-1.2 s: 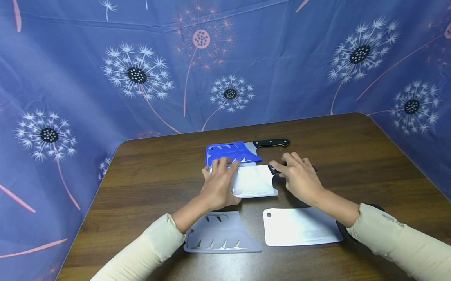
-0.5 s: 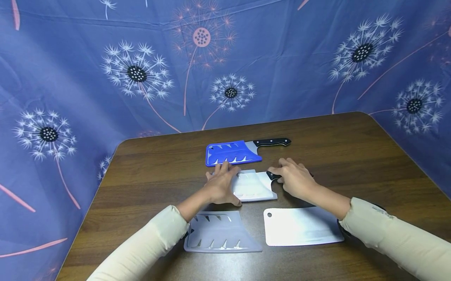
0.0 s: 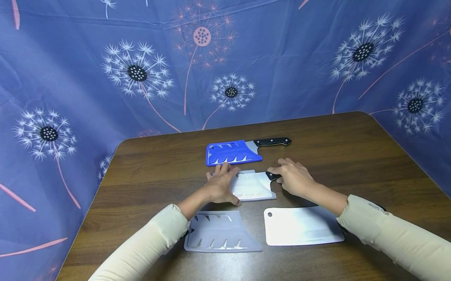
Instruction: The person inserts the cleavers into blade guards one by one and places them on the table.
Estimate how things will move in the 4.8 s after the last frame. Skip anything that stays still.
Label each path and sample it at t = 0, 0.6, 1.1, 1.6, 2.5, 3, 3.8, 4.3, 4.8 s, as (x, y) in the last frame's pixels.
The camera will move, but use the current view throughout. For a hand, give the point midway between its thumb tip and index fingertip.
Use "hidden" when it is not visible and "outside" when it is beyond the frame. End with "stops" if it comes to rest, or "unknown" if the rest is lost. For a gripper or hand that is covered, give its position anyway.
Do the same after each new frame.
large steel cleaver with black handle: (315, 226) (315, 226) (315, 226) (315, 226) (316, 225) (316, 225) (312, 216) (304, 202) (304, 195)
translucent grey blade guard: (220, 233) (220, 233) (220, 233) (220, 233) (222, 232) (222, 232) (221, 226) (218, 209) (215, 198)
left hand: (245, 188) (245, 184) (236, 204) (229, 224) (231, 237) (231, 235) (230, 228) (227, 211) (223, 201)
right hand: (282, 176) (282, 169) (308, 179) (333, 195) (338, 210) (340, 213) (342, 206) (343, 193) (343, 187)

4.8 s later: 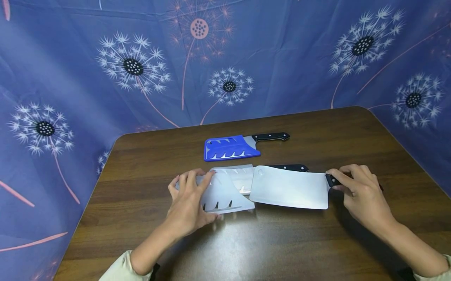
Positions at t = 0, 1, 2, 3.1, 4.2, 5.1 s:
large steel cleaver with black handle: (301, 189) (304, 190) (302, 192) (260, 197) (255, 209) (257, 220)
translucent grey blade guard: (213, 193) (212, 191) (212, 192) (231, 196) (242, 209) (244, 221)
left hand: (221, 196) (220, 193) (218, 195) (237, 197) (248, 209) (249, 224)
right hand: (339, 181) (346, 182) (347, 186) (309, 185) (290, 195) (284, 209)

